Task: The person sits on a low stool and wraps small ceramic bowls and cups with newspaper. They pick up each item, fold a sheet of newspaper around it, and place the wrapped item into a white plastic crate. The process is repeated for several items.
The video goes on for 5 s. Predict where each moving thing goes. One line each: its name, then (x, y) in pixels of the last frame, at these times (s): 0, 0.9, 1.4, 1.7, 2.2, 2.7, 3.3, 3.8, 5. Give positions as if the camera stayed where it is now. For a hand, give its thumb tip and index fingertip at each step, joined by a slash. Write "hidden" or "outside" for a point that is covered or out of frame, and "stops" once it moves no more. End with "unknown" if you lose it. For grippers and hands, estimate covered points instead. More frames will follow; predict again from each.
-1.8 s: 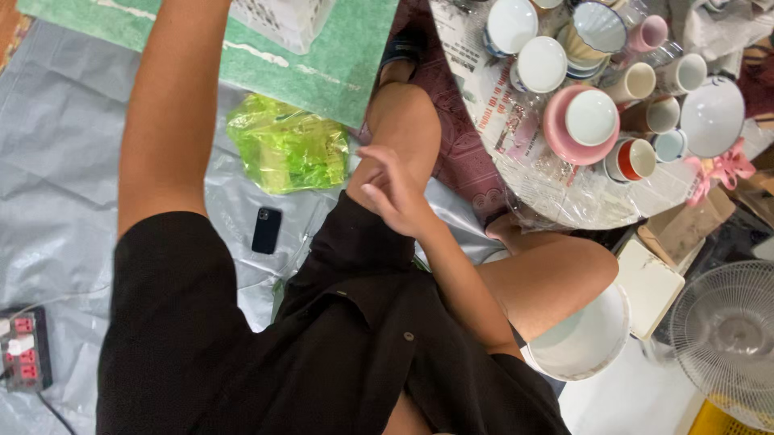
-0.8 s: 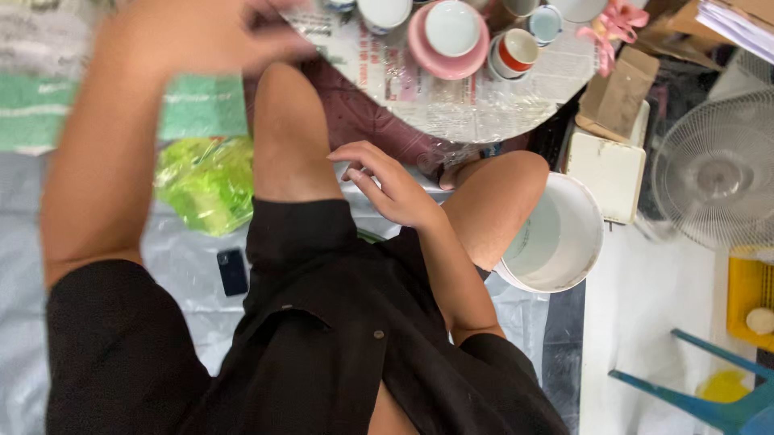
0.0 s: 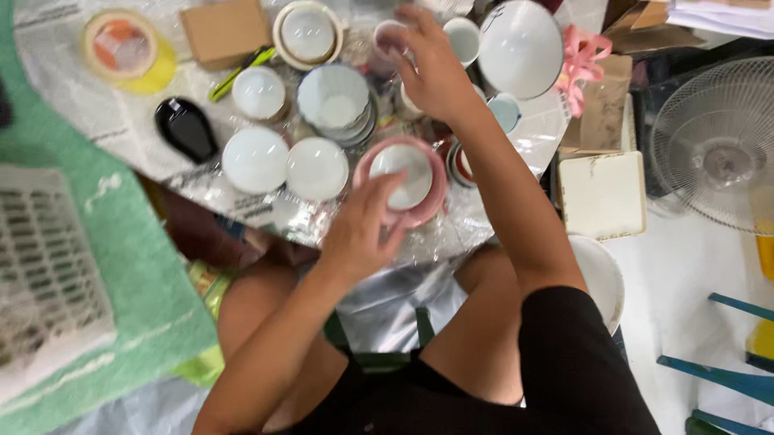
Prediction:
newspaper sheet with blue panel: hidden outside (359, 190) (362, 214) (349, 237) (380, 255) (356, 260) (378, 264) (414, 264)
left hand: (406, 218)/(401, 169) (409, 216)/(412, 182) (325, 198)/(355, 179) (328, 214)/(348, 195) (307, 241)/(350, 209) (361, 240)/(386, 238) (308, 227)/(354, 217) (351, 247)/(363, 219) (388, 219)/(423, 226)
right hand: (395, 52)/(388, 33) outside (386, 255)/(385, 240) (401, 278)/(399, 268) (394, 295)/(394, 257) (383, 293)/(375, 256) (396, 362)/(395, 311) (402, 304)/(397, 285) (531, 78)/(539, 76)

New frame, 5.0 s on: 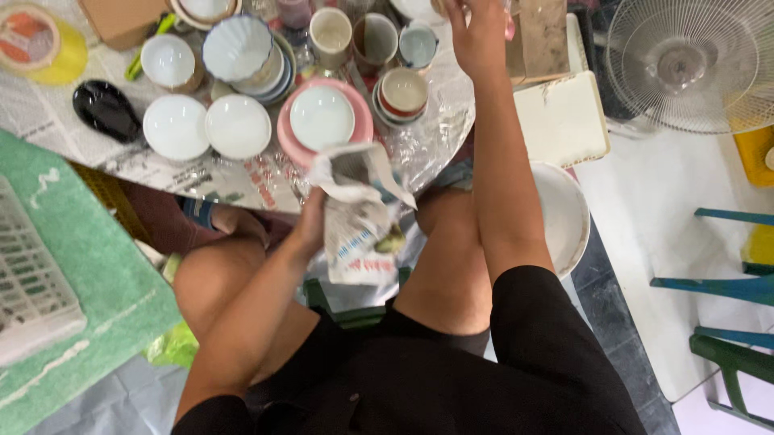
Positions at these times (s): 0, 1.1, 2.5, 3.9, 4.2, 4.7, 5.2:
newspaper sheet with blue panel: (360, 215) (349, 195) (330, 160) (252, 177) (315, 172) (286, 162) (309, 225)
small white bowl with tan outside: (440, 6) outside hidden hidden hidden hidden hidden
left hand: (321, 170)/(362, 174) (312, 153)/(350, 152) (233, 158)/(214, 142) (226, 188)/(206, 185) (269, 200)/(264, 193) (166, 157)/(174, 178) (236, 180)/(162, 156)
right hand: (447, 1)/outside outside (431, 119)/(420, 125) (316, 264)/(377, 166) (348, 174)/(403, 113) (382, 142)/(380, 135) (376, 178)/(380, 169)

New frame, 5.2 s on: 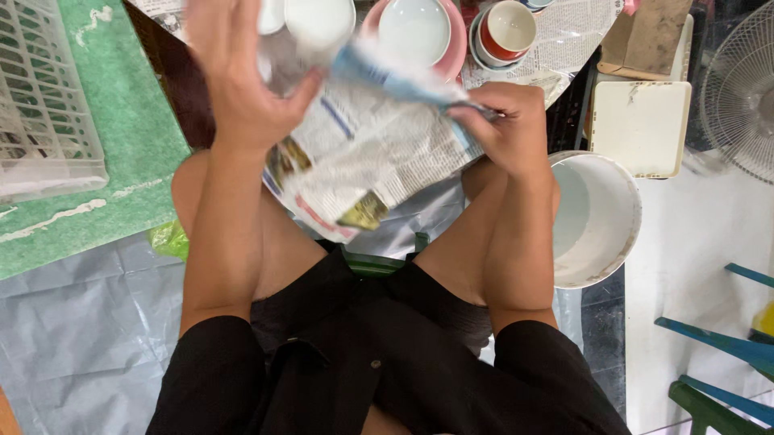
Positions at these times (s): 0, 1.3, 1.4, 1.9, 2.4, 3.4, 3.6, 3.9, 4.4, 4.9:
newspaper sheet with blue panel: (369, 139) (385, 71) (378, 65) (376, 64) (385, 89) (371, 91) (374, 85) (396, 58) (374, 49) (368, 60)
left hand: (317, 60)/outside (305, 50)/(295, 42) (293, 38)/(286, 31) (268, 20)/(268, 31) (300, 61)/(301, 51) (271, 83)/(282, 82) (266, 62)/(278, 66) (302, 59)/(283, 28) (265, 16)/(258, 23) (271, 26)/outside
right hand: (453, 109)/(460, 100) (482, 49)/(484, 36) (458, 69)/(467, 44) (474, 53)/(468, 52) (468, 77)/(473, 67) (445, 93)/(481, 31) (456, 81)/(516, 15) (477, 61)/(570, 13) (441, 68)/(440, 69) (435, 78)/(437, 70)

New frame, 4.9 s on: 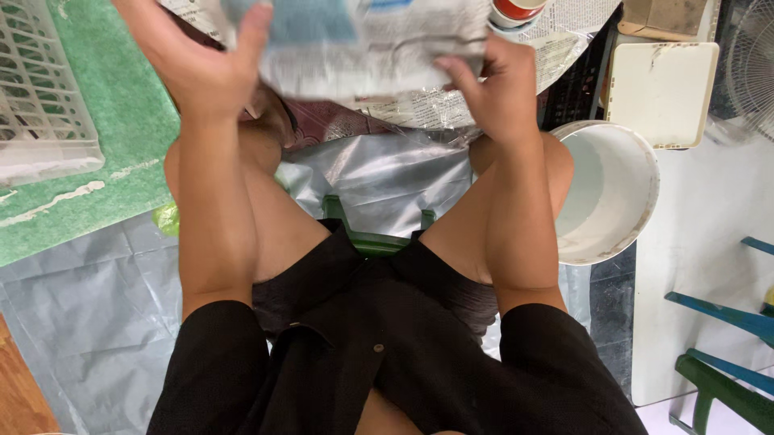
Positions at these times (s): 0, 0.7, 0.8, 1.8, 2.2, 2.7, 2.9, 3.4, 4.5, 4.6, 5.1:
newspaper sheet with blue panel: (369, 39) (353, 77) (351, 81) (396, 122) (395, 106) (375, 84) (381, 103) (357, 107) (395, 67) (389, 64) (380, 72)
left hand: (265, 2)/outside (318, 41)/(312, 31) (314, 41)/(310, 29) (348, 85)/(337, 82) (316, 71)/(277, 63) (279, 18)/(262, 6) (358, 82)/(345, 42) (351, 81)/(332, 76) (332, 43)/(323, 41) (325, 41)/(320, 39) (343, 53)/(347, 53)
right hand: (440, 58)/(443, 49) (420, 81)/(432, 64) (419, 78)/(437, 67) (435, 84)/(447, 71) (465, 57)/(479, 41) (447, 54)/(440, 36) (420, 70)/(411, 57) (403, 111)/(410, 46) (421, 70)/(444, 33) (416, 71)/(428, 42) (417, 73)/(451, 26)

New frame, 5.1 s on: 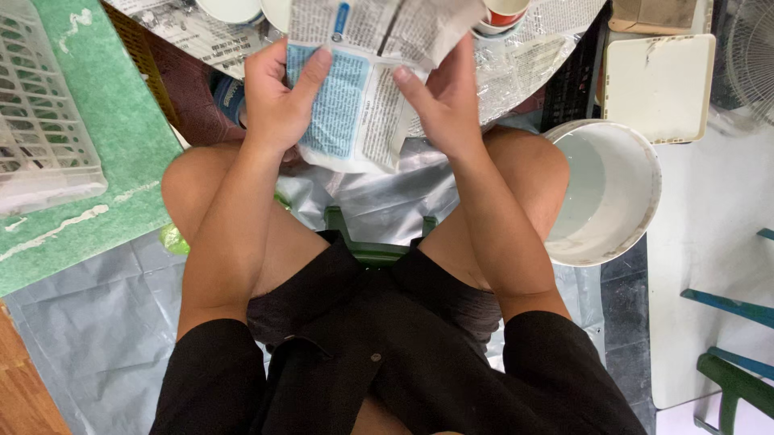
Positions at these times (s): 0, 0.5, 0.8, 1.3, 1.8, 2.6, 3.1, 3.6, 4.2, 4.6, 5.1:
newspaper sheet with blue panel: (365, 70) (359, 72) (365, 76) (371, 135) (365, 158) (401, 91) (379, 136) (382, 80) (380, 76) (385, 101) (380, 84)
left hand: (326, 53)/(331, 54) (294, 32)/(306, 40) (311, 38)/(315, 39) (360, 100)/(349, 97) (365, 124)/(352, 114) (288, 60)/(275, 55) (362, 101)/(354, 70) (353, 60)/(343, 59) (343, 63)/(342, 38) (308, 66)/(324, 78) (296, 56)/(315, 59)
right hand: (402, 69)/(433, 19) (404, 52)/(397, 64) (422, 38)/(411, 47) (390, 96)/(414, 39) (401, 107)/(407, 96) (489, 28)/(502, 19) (409, 82)/(414, 62) (413, 68)/(502, 3) (419, 57)/(415, 40) (428, 54)/(417, 70) (414, 59)/(412, 42)

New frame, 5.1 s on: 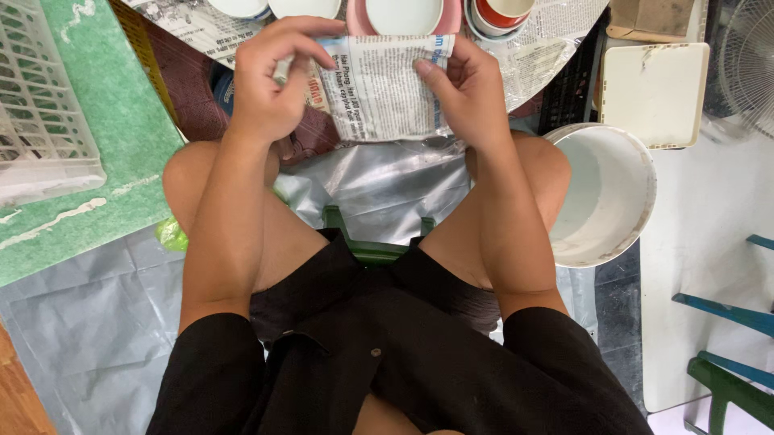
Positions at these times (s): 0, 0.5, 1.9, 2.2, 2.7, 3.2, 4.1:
newspaper sheet with blue panel: (387, 88) (357, 87) (403, 104) (414, 76) (398, 76) (413, 67) (381, 94)
left hand: (305, 59)/(324, 63) (322, 48)/(318, 39) (355, 79)/(328, 79) (372, 70)/(349, 20) (354, 54)/(353, 53) (365, 44)/(352, 38) (347, 87)/(357, 57)
right hand: (420, 64)/(419, 48) (389, 92)/(387, 86) (445, 46)/(442, 37) (470, 31)/(459, 24) (466, 20)/(463, 17) (447, 61)/(446, 53) (419, 85)/(422, 63)

